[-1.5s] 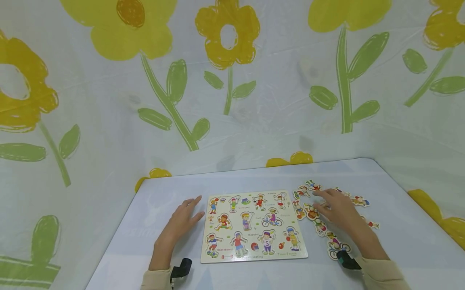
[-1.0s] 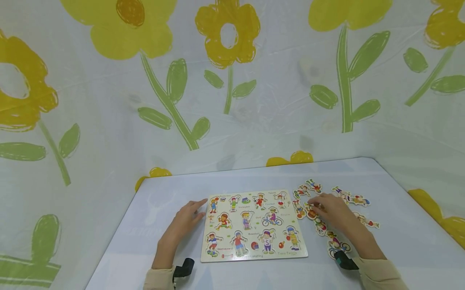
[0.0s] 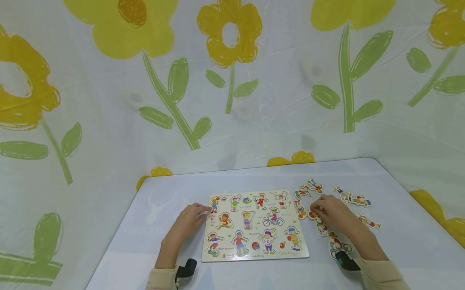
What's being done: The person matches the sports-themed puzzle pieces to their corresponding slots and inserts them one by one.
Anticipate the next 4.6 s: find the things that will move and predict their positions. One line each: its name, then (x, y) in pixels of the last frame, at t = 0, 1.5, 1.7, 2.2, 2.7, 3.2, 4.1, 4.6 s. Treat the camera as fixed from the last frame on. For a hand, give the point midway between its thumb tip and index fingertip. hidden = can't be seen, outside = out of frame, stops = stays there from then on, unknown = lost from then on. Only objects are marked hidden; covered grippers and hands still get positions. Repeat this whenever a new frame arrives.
running child puzzle piece: (312, 213) (311, 214) (310, 213) (304, 214) (286, 217) (267, 219) (233, 220) (226, 221)
right hand: (312, 212) (312, 217) (311, 217) (303, 216) (288, 218) (267, 219) (234, 220) (225, 222)

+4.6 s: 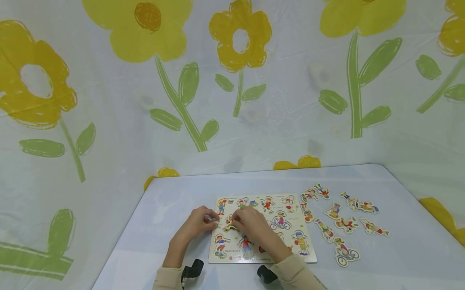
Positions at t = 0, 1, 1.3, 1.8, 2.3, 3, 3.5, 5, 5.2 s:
right hand: (230, 224) (228, 225) (228, 223) (228, 218) (230, 221) (264, 220) (293, 212) (311, 211) (312, 212)

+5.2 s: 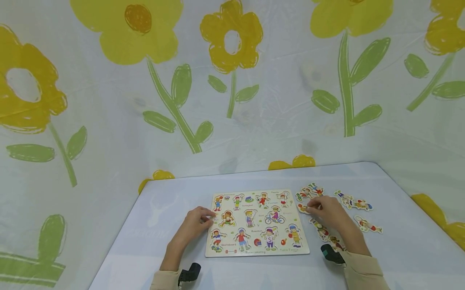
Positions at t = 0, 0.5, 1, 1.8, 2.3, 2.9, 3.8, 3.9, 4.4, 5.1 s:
child with ball puzzle piece: (304, 209) (305, 208) (304, 208) (300, 207) (278, 207) (248, 205) (219, 204) stops
right hand: (307, 211) (305, 213) (306, 214) (299, 211) (276, 206) (245, 205) (219, 203) (219, 203) (216, 203) (216, 206)

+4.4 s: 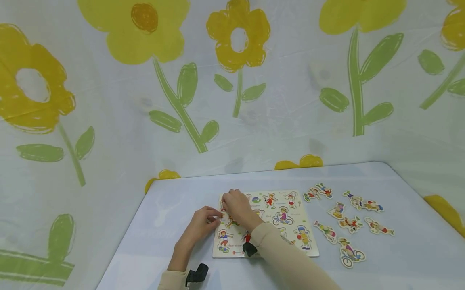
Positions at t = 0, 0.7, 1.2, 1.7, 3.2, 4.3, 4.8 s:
right hand: (222, 203) (222, 207) (223, 206) (236, 207) (282, 192) (312, 193) (312, 194)

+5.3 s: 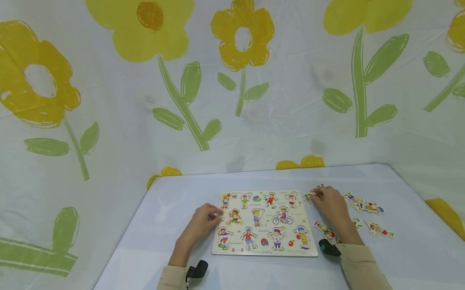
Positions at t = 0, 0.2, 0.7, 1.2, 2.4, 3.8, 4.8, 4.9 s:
skateboarding child puzzle piece: (312, 195) (312, 195) (312, 198) (312, 198) (313, 199) (281, 215) (259, 220) (259, 221)
right hand: (312, 195) (313, 196) (315, 197) (316, 197) (314, 200) (280, 209) (261, 219) (259, 220)

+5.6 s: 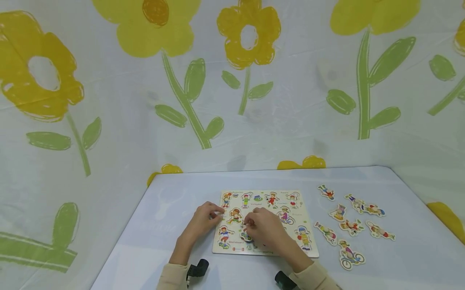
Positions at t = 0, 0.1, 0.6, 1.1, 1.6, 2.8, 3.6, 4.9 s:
skateboarding child puzzle piece: (246, 230) (243, 231) (227, 236) stops
right hand: (245, 227) (242, 228) (227, 233) (222, 236) (223, 235) (223, 240) (246, 229) (314, 226)

